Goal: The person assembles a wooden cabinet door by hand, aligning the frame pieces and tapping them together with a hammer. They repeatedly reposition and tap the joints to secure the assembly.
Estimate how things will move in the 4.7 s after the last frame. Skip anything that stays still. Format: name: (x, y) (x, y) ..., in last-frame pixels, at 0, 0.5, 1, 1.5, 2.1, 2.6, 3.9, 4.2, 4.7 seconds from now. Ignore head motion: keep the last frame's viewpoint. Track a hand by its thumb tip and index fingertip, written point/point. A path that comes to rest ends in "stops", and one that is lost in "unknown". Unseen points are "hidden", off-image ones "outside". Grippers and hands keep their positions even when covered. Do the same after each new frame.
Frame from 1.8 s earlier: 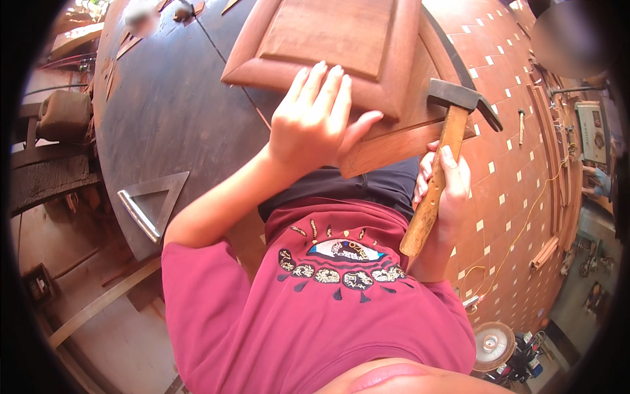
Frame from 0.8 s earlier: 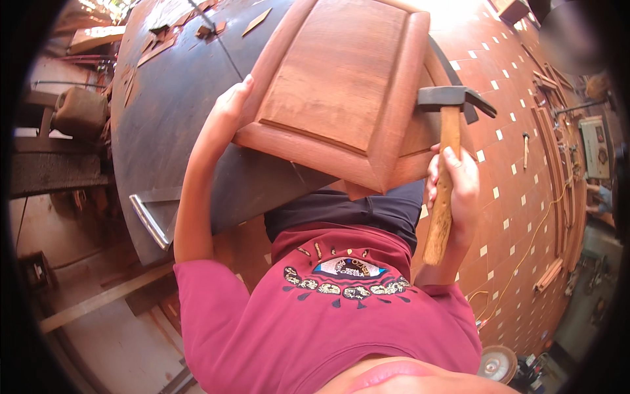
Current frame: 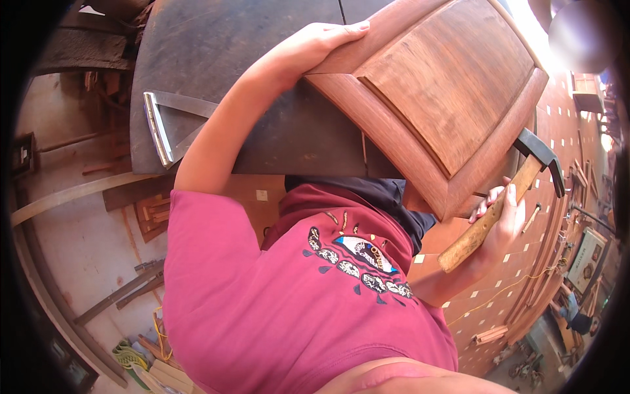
claw hammer with wooden handle: (514, 191) (515, 192) (513, 191) (511, 192) (509, 193) (510, 194) (406, 285) (417, 267) (421, 252)
wooden cabinet door with raised streaked panel: (448, 87) (447, 85) (444, 85) (440, 89) (435, 89) (435, 83) (416, 84) stops
left hand: (366, 29)/(364, 46) (359, 28)/(363, 37) (357, 25)/(362, 35) (356, 23)/(360, 32) (351, 21)/(359, 28) (350, 21)/(357, 28) (353, 19)/(348, 37) (356, 16)/(344, 39) (357, 14)/(344, 39)
right hand: (512, 186)/(505, 175) (509, 188)/(505, 174) (509, 188)/(503, 174) (509, 187)/(505, 174) (511, 187)/(503, 175) (506, 188)/(504, 179) (417, 267)/(427, 271) (445, 261)/(444, 256) (444, 264)/(444, 247)

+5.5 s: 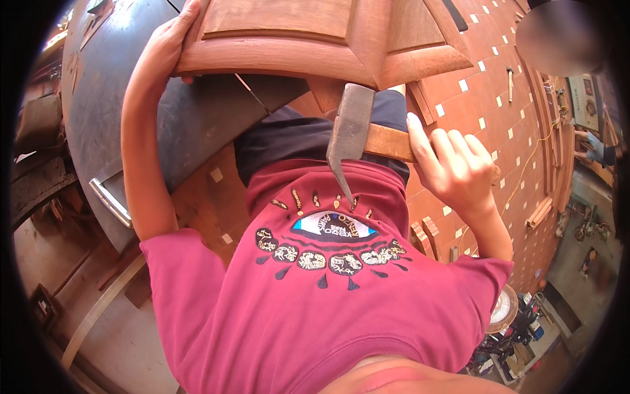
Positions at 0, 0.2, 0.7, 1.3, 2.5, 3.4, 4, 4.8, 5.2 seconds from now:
claw hammer with wooden handle: (396, 144) (386, 181) (398, 146) (457, 1) (440, 3) (437, 6) (435, 6) (445, 11) (455, 12)
wooden cabinet door with raised streaked panel: (283, 8) (283, 7) outside outside (198, 56) (179, 82) (92, 121) (109, 126) (104, 127)
left hand: (195, 3)/(205, 29) (197, 5)/(206, 31) (204, 1)/(213, 27) (219, 1)/(230, 33) (144, 145)/(151, 125) (145, 195)/(147, 194) (70, 190)/(80, 167) (87, 172)/(97, 200) (127, 50)/(116, 76)
right hand: (428, 149)/(411, 124) (430, 160)/(411, 137) (437, 144)/(419, 128) (442, 15)/outside (431, 9)/(418, 6) (428, 5)/(416, 1) (430, 9)/outside (438, 5)/outside (446, 6)/outside

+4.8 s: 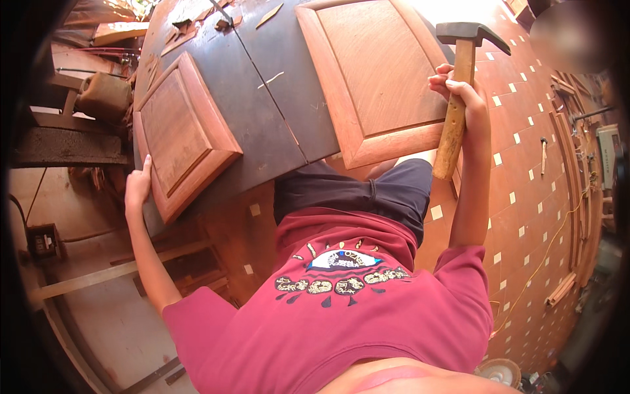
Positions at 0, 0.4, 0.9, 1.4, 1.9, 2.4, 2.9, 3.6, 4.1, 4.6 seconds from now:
claw hammer with wooden handle: (460, 87) (468, 87) (473, 89) (483, 99) (508, 133) (467, 153) (478, 155) (474, 164) (473, 166) (481, 166)
wooden cabinet door with plain brown panel: (381, 64) (381, 64) (383, 65) (397, 85) (399, 83) (392, 81) (383, 99) (372, 84) (397, 89) (404, 116)
left hand: (145, 159)/(145, 186) (212, 80)/(198, 95) (335, 2)/outside (334, 4)/outside outside/(309, 0) outside outside (290, 9)/(281, 14) outside (469, 82)/(402, 46)
right hand: (453, 82)/(440, 71) (460, 82)/(449, 71) (466, 86)/(459, 79) (478, 90)/(470, 79) (500, 123)/(494, 106) (449, 157)/(471, 133) (461, 152)/(485, 134) (462, 158)/(470, 147) (465, 150)/(463, 145) (464, 158)/(468, 153)

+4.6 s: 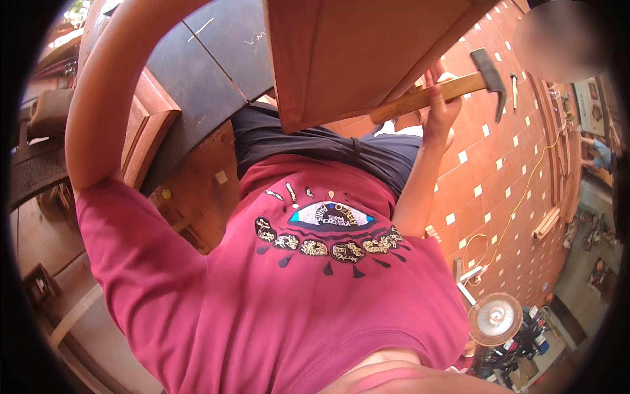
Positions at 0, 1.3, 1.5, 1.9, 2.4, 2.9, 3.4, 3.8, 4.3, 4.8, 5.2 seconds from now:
claw hammer with wooden handle: (455, 89) hidden outside outside hidden hidden hidden hidden hidden hidden hidden
wooden cabinet door with plain brown panel: (359, 39) outside hidden outside outside hidden hidden hidden hidden hidden hidden

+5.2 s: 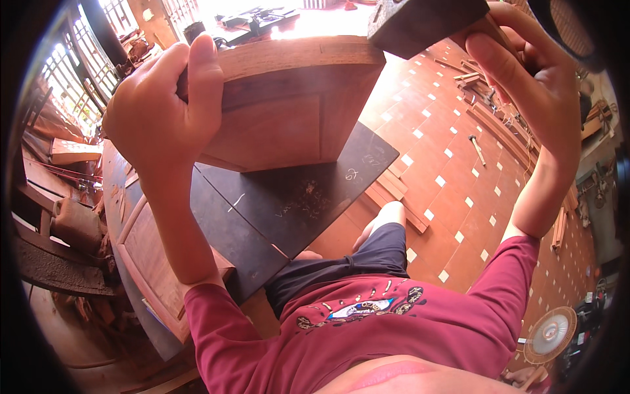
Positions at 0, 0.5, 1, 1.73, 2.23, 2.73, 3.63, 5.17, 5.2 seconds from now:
claw hammer with wooden handle: (474, 32) (484, 18) (404, 40) (451, 68) (412, 165) (414, 208) (406, 241) (312, 120) (311, 119)
wooden cabinet door with plain brown panel: (281, 113) (280, 118) (276, 131) (258, 125) (251, 129) (259, 148) (282, 181) (296, 193) (296, 193)
left hand: (208, 40)/(185, 78) (210, 45)/(185, 84) (184, 68)/(177, 105) (167, 59)/(182, 62) (157, 48)/(166, 46) (164, 26)/(166, 29) (236, 87)/(232, 90) (266, 111)/(268, 111) (266, 111)/(267, 111)
right hand: (478, 35)/(469, 6) (495, 27)/(487, 17) (420, 60)/(399, 23) (476, 58)/(443, 44) (422, 140)/(405, 153) (419, 184)/(410, 196) (404, 224)/(400, 228) (290, 131)/(300, 124) (289, 132)/(299, 126)

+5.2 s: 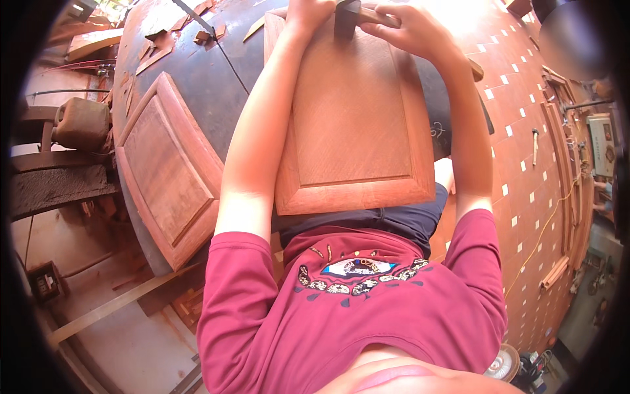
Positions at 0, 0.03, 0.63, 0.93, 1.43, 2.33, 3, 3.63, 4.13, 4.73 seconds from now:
claw hammer with wooden handle: (392, 24) (392, 21) (395, 30) (378, 20) (387, 21) (356, 30) (353, 29) (328, 12) (362, 22) (348, 30)
left hand: outside outside outside outside (325, 12)/(334, 6) (324, 52)/(308, 26) (327, 48)/(307, 25) (285, 15)/(278, 4) (300, 33)/(298, 15) (298, 40)/(295, 22)
right hand: (358, 27)/(372, 23) (356, 27)/(371, 24) (375, 41)/(374, 27) (364, 30)/(369, 16) (366, 28)/(373, 12) (339, 44)/(347, 17) (341, 39)/(343, 9) (338, 56)/(324, 41) (348, 87)/(335, 80) (354, 17)/(363, 17)

